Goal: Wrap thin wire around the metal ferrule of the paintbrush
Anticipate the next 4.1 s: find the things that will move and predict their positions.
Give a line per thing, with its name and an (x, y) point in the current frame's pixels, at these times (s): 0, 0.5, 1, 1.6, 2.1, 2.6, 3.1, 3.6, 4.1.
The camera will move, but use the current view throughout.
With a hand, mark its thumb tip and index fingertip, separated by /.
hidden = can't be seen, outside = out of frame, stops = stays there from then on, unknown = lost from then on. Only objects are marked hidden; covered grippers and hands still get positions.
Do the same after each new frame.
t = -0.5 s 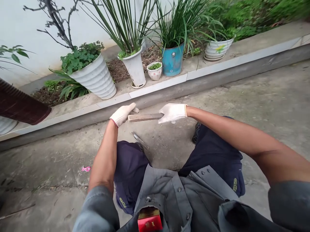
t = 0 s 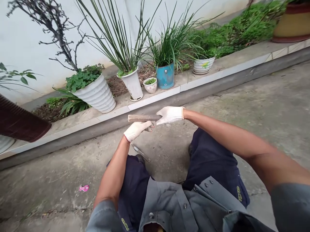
brown wooden stick with dark tip: (153, 118) (155, 110) (159, 109) (160, 111) (160, 116) (161, 117) (159, 115) stops
left hand: (152, 123)/(154, 128) (154, 113)/(152, 118) (148, 112)/(149, 114) (148, 114)/(150, 115) (158, 116)/(156, 120) (159, 116)/(158, 119) (157, 115)/(155, 117) (156, 117)/(155, 120) (154, 116)/(153, 118)
right hand: (157, 126)/(162, 123) (153, 117)/(158, 116) (155, 112)/(156, 113) (156, 107)/(156, 117) (157, 106)/(157, 122) (158, 109)/(159, 124) (155, 109)/(157, 121) (156, 109)/(158, 120) (153, 111)/(155, 117)

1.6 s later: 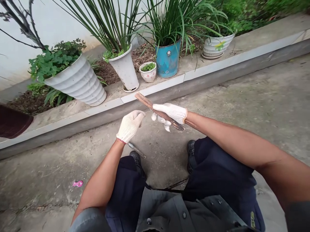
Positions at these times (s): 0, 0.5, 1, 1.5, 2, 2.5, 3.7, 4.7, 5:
brown wooden stick with dark tip: (159, 112) (158, 119) (160, 120) (158, 118) (159, 117) (156, 116) (169, 144) (167, 138) (166, 135)
left hand: (142, 115)/(145, 116) (156, 120)/(153, 124) (157, 120)/(156, 123) (155, 118)/(152, 120) (154, 122)/(152, 125) (150, 119)/(150, 122) (150, 136)/(147, 138) (153, 134)/(148, 137) (157, 132)/(154, 134)
right hand: (153, 107)/(153, 119) (154, 106)/(154, 126) (156, 109)/(157, 128) (152, 111)/(155, 126) (153, 110)/(155, 123) (150, 112)/(151, 118) (172, 150)/(178, 146) (171, 142)/(172, 139) unknown

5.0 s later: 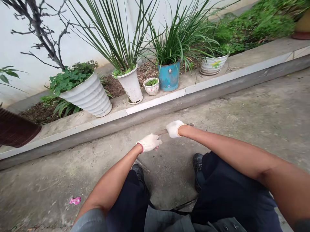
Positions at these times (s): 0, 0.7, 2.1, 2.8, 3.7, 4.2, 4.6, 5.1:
brown wooden stick with dark tip: (171, 147) (168, 142) (167, 123) (170, 129) (173, 134) (170, 139) (172, 132) (168, 143)
left hand: (162, 143)/(159, 145) (155, 131)/(150, 139) (161, 140)/(156, 147) (161, 145)/(154, 147) (161, 139)/(154, 145) (158, 141)/(152, 147) (165, 148)/(157, 153) (156, 146)/(152, 147)

